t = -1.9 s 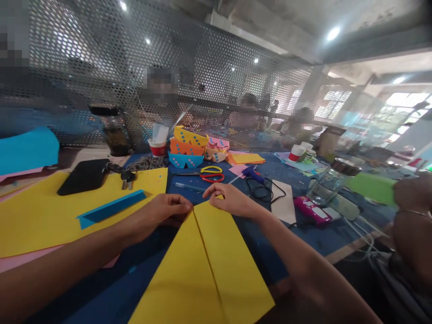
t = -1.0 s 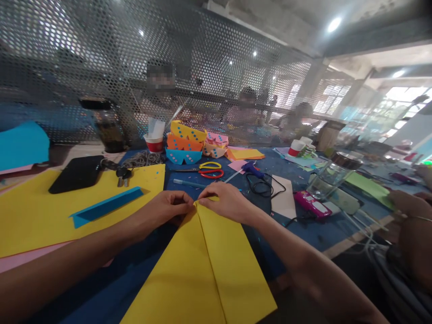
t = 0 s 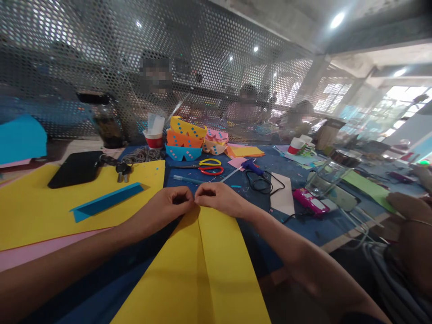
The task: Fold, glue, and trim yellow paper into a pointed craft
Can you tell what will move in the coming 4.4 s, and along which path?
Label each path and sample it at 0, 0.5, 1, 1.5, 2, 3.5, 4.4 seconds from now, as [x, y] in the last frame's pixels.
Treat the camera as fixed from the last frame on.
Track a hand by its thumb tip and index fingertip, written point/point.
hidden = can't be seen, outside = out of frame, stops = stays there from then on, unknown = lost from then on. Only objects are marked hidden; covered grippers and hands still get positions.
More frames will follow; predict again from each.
yellow folded paper triangle: [175, 281] [169, 275] [170, 277] [164, 284] [164, 284] [159, 284] [160, 284]
yellow rectangular paper strip: [227, 261] [220, 259] [221, 259] [220, 260] [219, 262] [215, 255] [214, 257]
left hand: [196, 205]/[188, 210] [195, 202]/[190, 209] [193, 206]/[189, 212] [192, 207]/[189, 211] [192, 205]/[188, 212] [182, 222]/[189, 217] [177, 222]/[193, 212]
right hand: [195, 201]/[197, 204] [193, 203]/[196, 203] [194, 204]/[197, 203] [195, 203]/[195, 203] [192, 204]/[195, 203] [204, 196]/[207, 196] [213, 202]/[208, 198]

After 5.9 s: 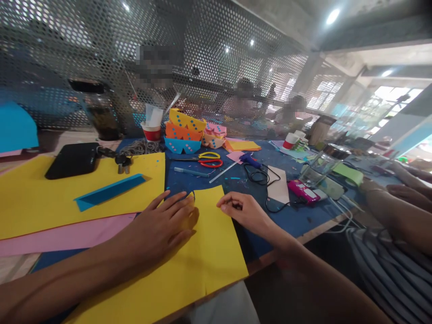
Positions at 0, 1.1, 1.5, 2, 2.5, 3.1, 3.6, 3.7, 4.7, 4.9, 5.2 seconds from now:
yellow folded paper triangle: [165, 267] [165, 267] [169, 264] [168, 265] [169, 258] [170, 256] [169, 256] [170, 256] [167, 254] [168, 254] [167, 249]
yellow rectangular paper strip: [217, 236] [219, 235] [219, 235] [219, 235] [221, 227] stops
left hand: [190, 228]/[195, 211] [191, 239]/[196, 220] [195, 256]/[195, 222] [194, 262]/[195, 226] [195, 248]/[199, 222] [193, 264]/[202, 232] [193, 259]/[203, 234] [193, 262]/[204, 235] [187, 268]/[200, 249] [188, 270]/[199, 252] [171, 303]/[198, 257]
right hand: [218, 205]/[216, 207] [222, 213]/[218, 212] [223, 217]/[220, 218] [226, 221]/[220, 223] [226, 219]/[223, 221] [228, 225]/[223, 226] [229, 231]/[223, 230] [229, 230]/[224, 230] [230, 234]/[225, 233] [233, 237]/[228, 236] [234, 236]/[227, 237]

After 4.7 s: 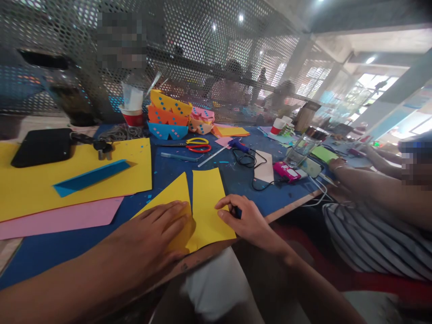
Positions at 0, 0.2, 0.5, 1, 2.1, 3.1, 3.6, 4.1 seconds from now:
yellow folded paper triangle: [159, 232] [159, 233] [159, 229] [158, 226] [159, 228] [160, 221] [160, 216] [160, 216]
yellow rectangular paper strip: [210, 207] [210, 207] [211, 204] [212, 208] [215, 197] [219, 88] [224, 110] [228, 129]
left hand: [179, 243]/[191, 227] [180, 244]/[190, 230] [166, 273]/[190, 234] [155, 278]/[192, 230] [170, 286]/[192, 242] unknown
right hand: [219, 212]/[214, 211] [221, 213]/[216, 213] [222, 213]/[216, 214] [220, 217]/[217, 215] [227, 211]/[222, 211] [229, 105]/[221, 88] unknown

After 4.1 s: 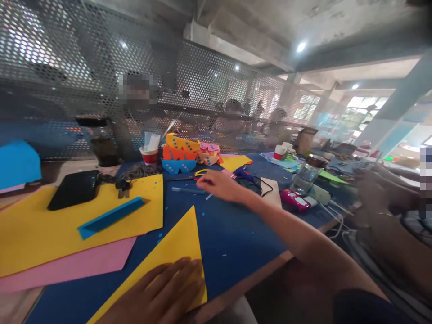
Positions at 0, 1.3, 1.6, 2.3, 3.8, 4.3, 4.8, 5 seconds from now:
yellow folded paper triangle: [170, 265] [166, 264] [155, 222] [163, 213] [171, 218] [170, 222] [175, 229] [177, 230]
left hand: [174, 304]/[201, 283] [168, 237]/[160, 249] [154, 214]/[146, 220] [153, 217]/[145, 229] [156, 236]/[143, 253] [156, 239]/[140, 258] [150, 221]/[133, 248] [152, 221]/[134, 249]
right hand: [198, 184]/[197, 187] [197, 179]/[191, 182] [188, 188]/[185, 198] [186, 190]/[194, 199] [189, 186]/[200, 197] [188, 187]/[198, 197] [184, 190]/[197, 201] [189, 185]/[200, 201]

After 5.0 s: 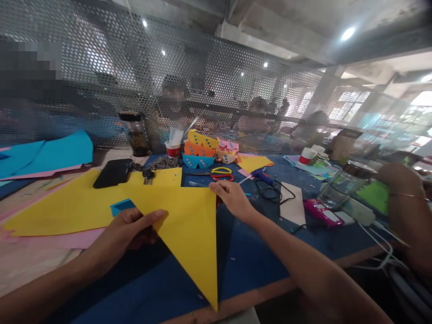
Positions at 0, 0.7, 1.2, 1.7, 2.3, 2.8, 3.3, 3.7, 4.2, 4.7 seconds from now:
yellow folded paper triangle: [188, 223] [188, 212] [191, 211] [193, 212] [194, 217] [195, 215] [197, 212] stops
left hand: [168, 210]/[151, 232] [163, 201]/[145, 215] [158, 198]/[150, 207] [156, 198]/[151, 204] [159, 198]/[150, 204] [151, 190]/[151, 200] [151, 193]/[149, 201] [152, 194]/[148, 201] [151, 193]/[151, 200] [150, 194]/[152, 199]
right hand: [204, 180]/[214, 197] [201, 186]/[215, 196] [203, 186]/[216, 193] [205, 184]/[214, 192] [209, 182]/[214, 190] [212, 180]/[215, 188] [213, 177]/[219, 189] stops

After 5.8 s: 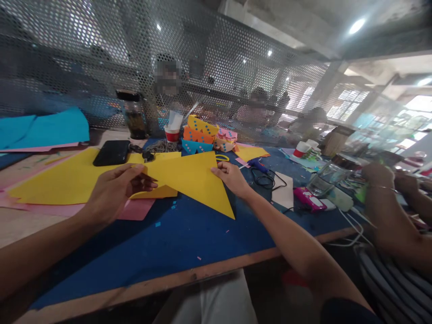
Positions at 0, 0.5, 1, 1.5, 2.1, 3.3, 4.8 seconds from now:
yellow folded paper triangle: [194, 177] [197, 175] [199, 173] [198, 171] [198, 171] [196, 183] [193, 191]
left hand: [148, 166]/[144, 171] [151, 165]/[148, 172] [150, 166]/[150, 174] [148, 166]/[148, 173] [146, 165]/[146, 173] [152, 175]/[149, 168] [167, 187]/[160, 187]
right hand: [204, 167]/[213, 173] [209, 164]/[216, 171] [210, 163]/[218, 169] [209, 161]/[216, 167] [207, 160]/[215, 166] [203, 169]/[212, 176] [219, 191]/[217, 177]

